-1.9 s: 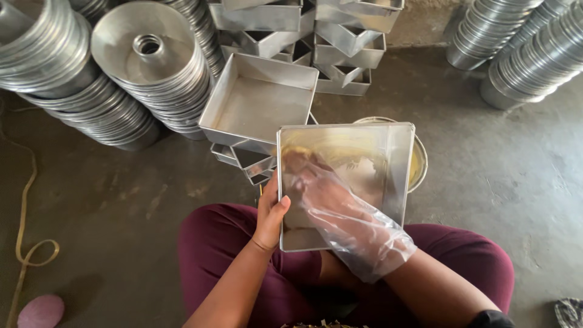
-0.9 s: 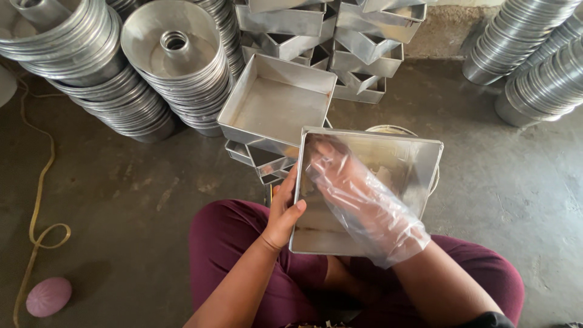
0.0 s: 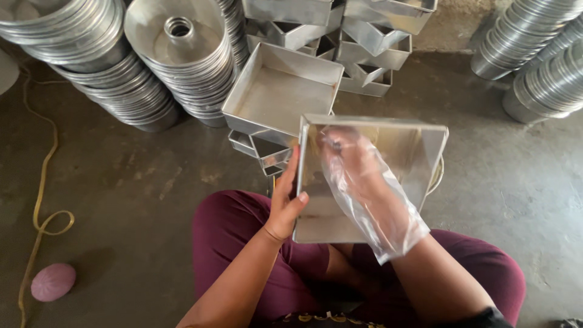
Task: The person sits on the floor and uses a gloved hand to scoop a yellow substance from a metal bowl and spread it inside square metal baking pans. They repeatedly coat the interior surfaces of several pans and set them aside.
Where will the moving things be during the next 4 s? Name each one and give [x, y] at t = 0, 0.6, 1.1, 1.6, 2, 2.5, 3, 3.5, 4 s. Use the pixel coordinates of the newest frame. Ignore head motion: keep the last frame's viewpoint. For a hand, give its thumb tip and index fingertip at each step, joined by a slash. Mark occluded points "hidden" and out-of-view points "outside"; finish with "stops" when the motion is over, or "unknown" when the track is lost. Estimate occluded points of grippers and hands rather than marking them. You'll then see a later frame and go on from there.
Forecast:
square metal baking pan: [366, 179] [359, 150] [355, 129] [382, 117] [393, 114] [410, 113] [397, 122] [403, 118] [414, 130]
left hand: [306, 195]/[295, 147] [317, 173]/[289, 133] [319, 157]/[292, 125] [343, 144]/[322, 114] [352, 139]/[331, 109] [368, 136]/[342, 105] [357, 144]/[328, 112] [359, 138]/[332, 106] [360, 146]/[341, 112]
right hand: [340, 140]/[329, 142] [365, 202]/[352, 194] [419, 138]/[411, 135] [409, 151]/[399, 146] [420, 147]/[412, 143] [506, 116]/[478, 99] [391, 144]/[390, 117] [406, 152]/[397, 145] [371, 171]/[359, 153]

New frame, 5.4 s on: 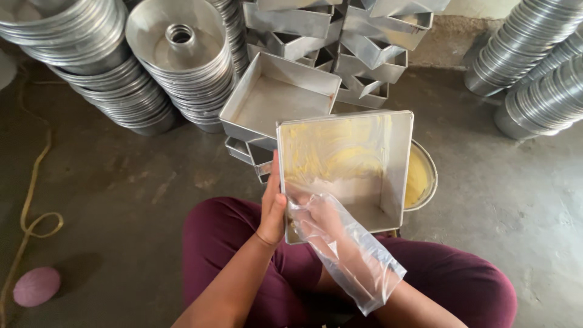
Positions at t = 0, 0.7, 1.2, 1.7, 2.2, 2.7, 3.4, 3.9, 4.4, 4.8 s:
square metal baking pan: [345, 175] [336, 167] [335, 169] [342, 185] [325, 170] [321, 159] [320, 143] [315, 138] [306, 136] [310, 151]
left hand: [279, 196]/[276, 153] [287, 197]/[267, 157] [271, 195]/[269, 151] [278, 197]/[277, 155] [277, 195]/[261, 157] [280, 189]/[254, 153] [271, 176]/[261, 143] [262, 168]/[260, 137] [256, 166]/[244, 134] [260, 179]/[247, 142]
right hand: [292, 208]/[279, 190] [326, 224]/[330, 226] [298, 217]/[298, 214] [296, 206]/[293, 190] [350, 207]/[348, 204] [333, 203]/[328, 197] [371, 184]/[365, 175] [363, 177]/[360, 169] [391, 137]/[374, 130] [316, 163]/[313, 163]

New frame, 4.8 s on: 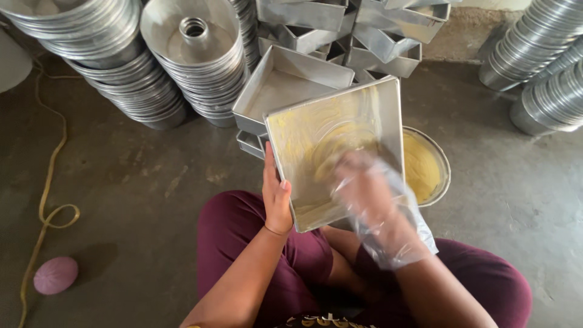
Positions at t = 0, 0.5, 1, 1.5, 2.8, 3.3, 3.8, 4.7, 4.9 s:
square metal baking pan: [336, 153] [354, 163] [365, 175] [372, 178] [350, 165] [355, 167] [361, 172] [396, 174] [373, 143]
left hand: [286, 182]/[270, 143] [298, 184]/[289, 143] [304, 188]/[294, 148] [318, 196]/[301, 152] [304, 194]/[279, 151] [304, 192]/[286, 149] [302, 191]/[293, 146] [326, 172]/[322, 143] [306, 156]/[302, 127]
right hand: [341, 166]/[337, 165] [343, 176]/[338, 167] [329, 200]/[329, 182] [336, 185]/[330, 164] [334, 196]/[331, 189] [326, 199]/[318, 185] [317, 193]/[311, 196] [356, 165]/[347, 144] [338, 187]/[327, 168]

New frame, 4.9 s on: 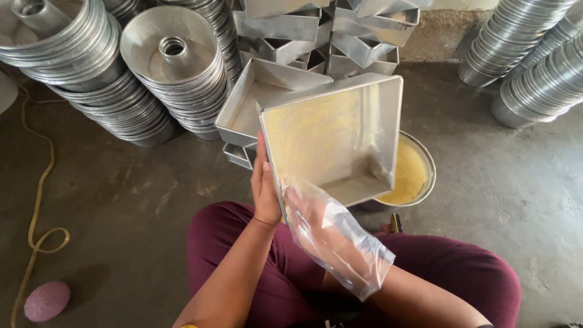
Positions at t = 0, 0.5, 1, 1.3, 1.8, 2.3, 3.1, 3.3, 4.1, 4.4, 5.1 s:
square metal baking pan: [332, 146] [349, 148] [331, 154] [344, 162] [305, 136] [302, 141] [314, 153] [312, 149] [295, 144] [303, 157] [313, 163]
left hand: [269, 162]/[265, 136] [279, 150]/[281, 128] [265, 154]/[277, 135] [267, 161]/[276, 136] [257, 169]/[240, 133] [261, 174]/[237, 138] [269, 183]/[251, 143] [267, 182]/[250, 142] [250, 169]/[231, 135] [263, 172]/[242, 134] [270, 176]/[250, 139]
right hand: [300, 190]/[292, 172] [294, 176]/[293, 154] [277, 178]/[279, 160] [295, 148]/[298, 136] [281, 218]/[283, 202] [311, 213]/[306, 203] [345, 137]/[329, 136] [310, 163]/[307, 156] [342, 159]/[333, 138] [350, 135]/[339, 120] [352, 183]/[343, 162]

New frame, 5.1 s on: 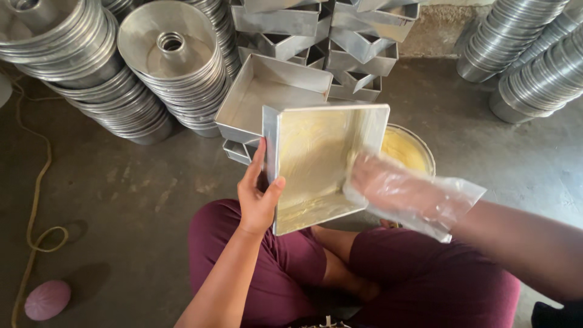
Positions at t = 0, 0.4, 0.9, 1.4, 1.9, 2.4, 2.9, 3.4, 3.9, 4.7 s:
square metal baking pan: [325, 166] [329, 163] [326, 156] [314, 145] [311, 147] [319, 154] [308, 138] [293, 135] [315, 150] [320, 160]
left hand: [282, 179]/[261, 142] [283, 174]/[263, 137] [279, 175]/[258, 136] [270, 168]/[244, 131] [279, 178]/[247, 140] [284, 183]/[259, 136] [270, 164]/[244, 127] [250, 159]/[231, 126] [262, 158]/[250, 121] [277, 130]/[281, 114]
right hand: [362, 185]/[354, 164] [368, 142]/[363, 133] [367, 135]/[361, 123] [323, 179]/[326, 178] [324, 175]/[325, 175] [357, 133]/[347, 121] [319, 184]/[323, 186] [317, 197]/[314, 190] [365, 138]/[363, 133] [372, 149]/[367, 142]

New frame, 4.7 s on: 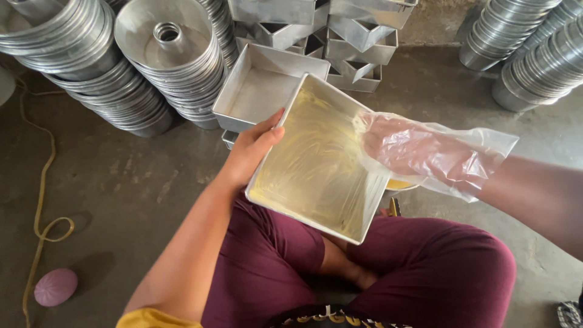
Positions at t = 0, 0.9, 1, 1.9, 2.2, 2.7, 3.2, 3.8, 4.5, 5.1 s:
square metal baking pan: [322, 159] [328, 187] [333, 184] [323, 147] [343, 137] [370, 123] [375, 138] [359, 129] [354, 141] [362, 145]
left hand: [281, 132]/[283, 115] [313, 139]/[316, 124] [314, 134]/[319, 122] [281, 127]/[283, 105] [299, 146]/[277, 108] [350, 183]/[333, 142] [352, 201]/[336, 162] [347, 185]/[326, 141] [291, 158]/[288, 123] [292, 159]/[297, 126]
right hand: [373, 147]/[368, 140] [386, 180]/[388, 173] [385, 165]/[375, 152] [367, 146]/[362, 145] [387, 116]/[382, 101] [433, 100]/[407, 93] [481, 75]/[439, 63] [395, 98]/[372, 89] [362, 108]/[348, 103] [327, 97]/[316, 101]

